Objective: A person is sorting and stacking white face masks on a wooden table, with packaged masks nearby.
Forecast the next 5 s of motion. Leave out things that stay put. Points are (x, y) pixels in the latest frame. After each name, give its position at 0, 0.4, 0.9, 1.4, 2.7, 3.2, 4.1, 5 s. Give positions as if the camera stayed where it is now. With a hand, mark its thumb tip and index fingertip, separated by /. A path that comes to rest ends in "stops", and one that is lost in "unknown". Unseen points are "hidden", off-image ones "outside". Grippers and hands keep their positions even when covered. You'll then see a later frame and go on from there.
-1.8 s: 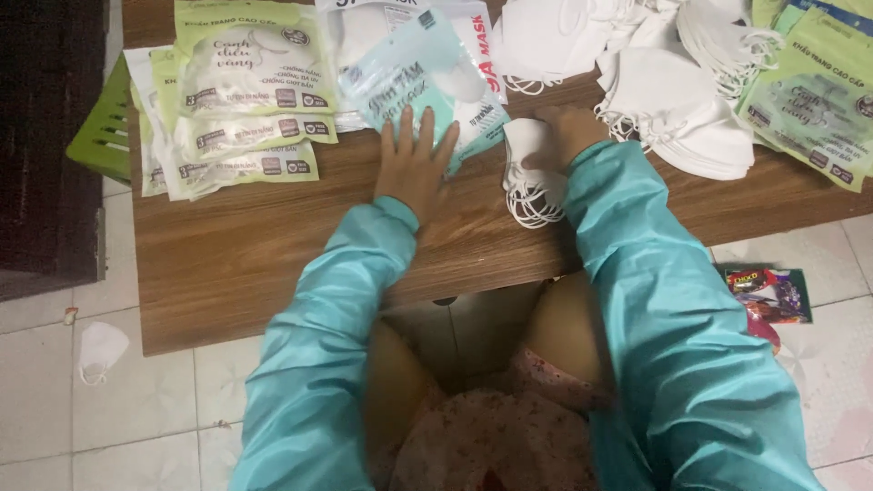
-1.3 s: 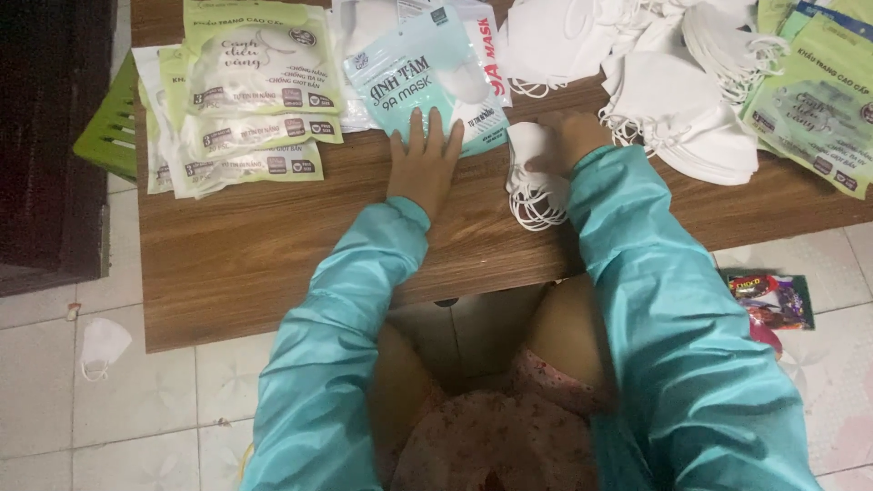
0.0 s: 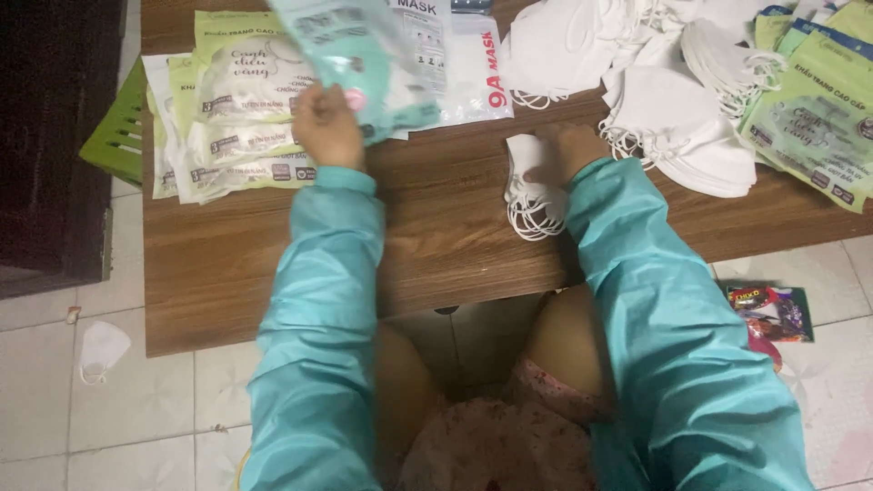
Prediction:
stack of white masks: hidden hidden hidden (528, 172) (427, 145) (443, 163) (455, 171) (460, 164)
white folded mask: hidden hidden hidden hidden (522, 181) (528, 185) (498, 191) (469, 167)
left hand: (334, 88)/(329, 84) (294, 78)/(251, 66) (436, 153)/(441, 146) (452, 168)/(458, 165) (406, 131)/(416, 130) (419, 135)/(426, 131) (455, 154)/(462, 150) (428, 135)/(433, 126)
right hand: (524, 178)/(535, 138) (522, 178)/(528, 131) (521, 176)/(526, 131) (527, 166)/(531, 139) (506, 202)/(500, 136) (518, 184)/(519, 161) (479, 177)/(476, 164) (480, 239)/(479, 211)

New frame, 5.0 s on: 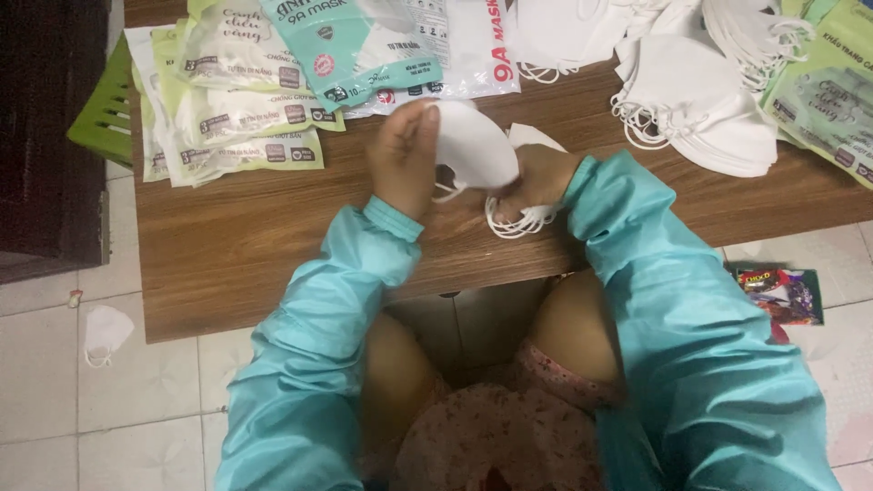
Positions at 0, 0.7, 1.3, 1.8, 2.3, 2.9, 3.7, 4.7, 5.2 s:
stack of white masks: (467, 143) (472, 153) (464, 143) (463, 143) (460, 142) (465, 151) (474, 161) (469, 148) (468, 149)
white folded mask: hidden hidden (542, 162) (542, 159) (539, 153) (497, 167) (495, 171) (470, 148) (470, 149)
left hand: (432, 111)/(437, 101) (448, 119)/(453, 111) (436, 117)/(441, 113) (436, 118)/(441, 113) (431, 116)/(437, 110) (446, 121)/(449, 115) (464, 132)/(468, 124) (444, 123)/(447, 113) (444, 123)/(448, 114)
right hand: (486, 223)/(486, 193) (477, 164)/(476, 138) (549, 158)/(557, 128) (553, 148)/(553, 129) (542, 138)/(542, 115) (490, 150)/(491, 141) (483, 151)/(484, 145) (543, 152)/(545, 127) (541, 149)/(539, 126)

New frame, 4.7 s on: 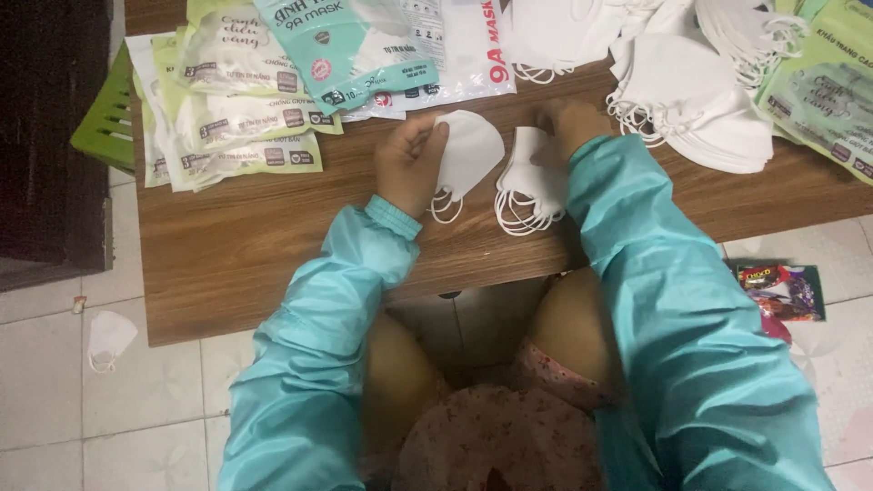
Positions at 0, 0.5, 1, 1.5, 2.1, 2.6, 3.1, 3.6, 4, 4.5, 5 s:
stack of white masks: (465, 150) (465, 151) (454, 146) (460, 159) (469, 168) (456, 147) (457, 149) (453, 149) (462, 165) (474, 170) (467, 152)
white folded mask: (535, 168) (533, 167) (542, 128) (493, 172) (489, 177) (457, 147) (458, 149) (454, 149) hidden hidden hidden
white folded mask: hidden hidden hidden hidden hidden (535, 167) (532, 166) (524, 174) (495, 178) (490, 178) (470, 152)
left hand: (440, 126)/(443, 116) (440, 126)/(444, 116) (432, 124)/(436, 115) (458, 135)/(459, 125) (469, 140)/(471, 135) (429, 121)/(432, 111) (435, 124)/(438, 116) (436, 124)/(437, 114) (463, 138)/(468, 132) (474, 143)/(474, 136) (449, 132)/(450, 121)
right hand: (540, 153)/(541, 128) (538, 150)/(536, 127) (541, 97)/(550, 89) (477, 155)/(477, 147) (475, 151)/(476, 148) (535, 149)/(542, 129) (537, 146)/(539, 130) (509, 157)/(511, 143) (478, 159)/(482, 150) (475, 154)/(479, 146) (531, 110)/(538, 109)

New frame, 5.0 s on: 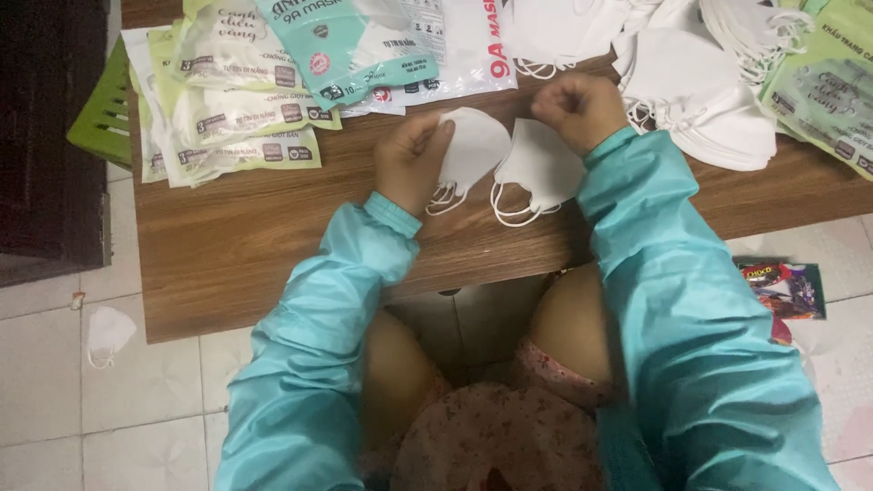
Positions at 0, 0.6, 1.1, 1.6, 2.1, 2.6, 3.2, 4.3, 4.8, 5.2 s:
stack of white masks: (468, 147) (467, 146) (462, 146) (461, 144) (457, 146) (465, 161) (475, 165) (461, 151) (451, 149) (471, 168)
white folded mask: (540, 164) (540, 164) (532, 154) (534, 114) (519, 104) (482, 160) (480, 166) (463, 151) hidden hidden
white folded mask: hidden hidden hidden (541, 162) (541, 162) hidden hidden (535, 130) (504, 158) (486, 170)
right hand: (533, 104)/(540, 104) (544, 149)/(542, 131) (553, 125)/(548, 119) (558, 80)/(555, 78) (558, 66)/(562, 58) (484, 125)/(486, 123) (484, 128)/(484, 123) (546, 118)/(550, 108) (498, 140)/(505, 134) (477, 153)/(484, 149)

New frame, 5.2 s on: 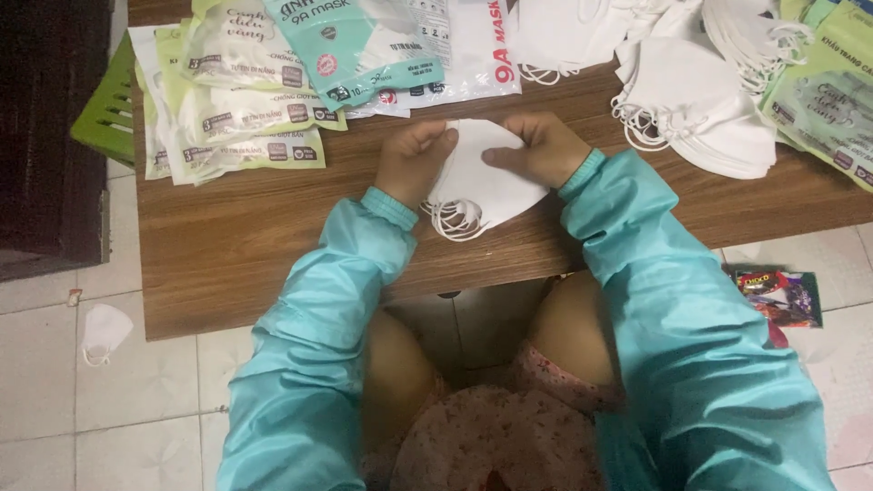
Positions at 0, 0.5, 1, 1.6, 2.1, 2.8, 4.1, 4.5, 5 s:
white folded mask: (488, 172) (487, 174) (475, 164) (472, 159) (472, 160) (472, 161) hidden hidden hidden
small bunch of white masks: (683, 82) (683, 82) (698, 86) (680, 72) (589, 122) (604, 118) stops
white folded mask: hidden hidden hidden hidden hidden (570, 130) (499, 167) (488, 167) (481, 164)
left hand: (457, 133)/(461, 126) (476, 144)/(469, 136) (455, 138)/(452, 125) (452, 135)/(451, 123) (450, 131)/(447, 119) (451, 134)/(449, 124) (451, 132)/(451, 122) (456, 135)/(462, 125) (456, 135)/(450, 104)
right hand: (480, 155)/(487, 151) (478, 157)/(480, 156) (613, 100)/(642, 66) (667, 105)/(662, 85) (568, 156)/(561, 137) (559, 142)/(554, 126) (499, 148)/(499, 140) (480, 148)/(483, 145) (481, 148)/(494, 117)

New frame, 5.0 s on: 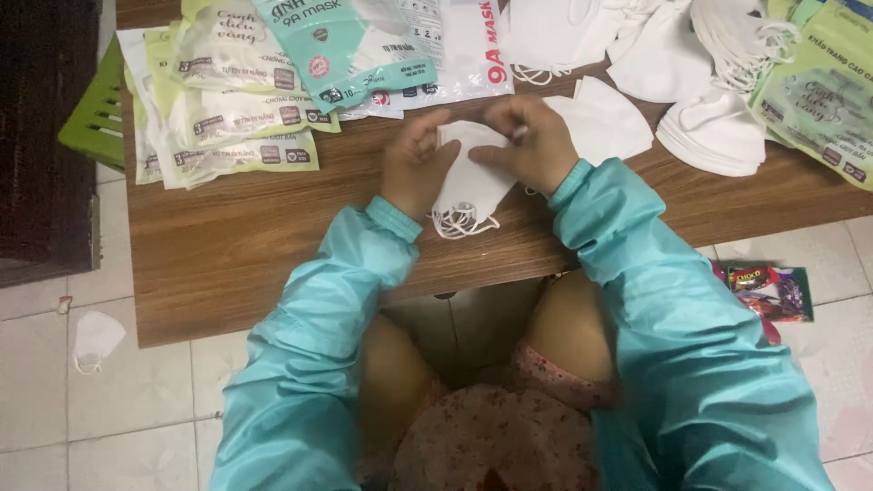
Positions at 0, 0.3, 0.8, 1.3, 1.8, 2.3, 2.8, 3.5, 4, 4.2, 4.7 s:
stack of white masks: (473, 168) (480, 167) (471, 152) (464, 157) (460, 156) (462, 153) (470, 156) (473, 156) (466, 153) (458, 157) (461, 159)
white folded mask: (476, 168) (483, 167) (474, 152) (466, 157) (461, 156) hidden hidden hidden hidden hidden hidden
white folded mask: hidden hidden (545, 148) (549, 145) (530, 148) (483, 162) (476, 159) (477, 159) (470, 156) hidden hidden
white folded mask: hidden hidden hidden hidden hidden hidden (544, 149) (552, 157) (536, 182) (505, 182) (499, 181)
left hand: (450, 139)/(444, 108) (465, 146)/(464, 115) (451, 152)/(461, 145) (455, 155)/(460, 140) (469, 150)/(460, 139) (454, 140)/(453, 137) (453, 143)/(447, 137) (451, 140)/(451, 138) (451, 142)/(449, 135) (469, 147)/(461, 141) (465, 146)/(475, 146)
right hand: (475, 152)/(488, 120) (479, 156)/(483, 139) (534, 112)/(541, 100) (547, 146)/(552, 126) (523, 141)/(534, 121) (499, 132)/(503, 117) (538, 149)/(544, 123) (543, 144)/(549, 118) (525, 153)/(525, 142) (488, 160)/(489, 155) (483, 155)/(485, 152)

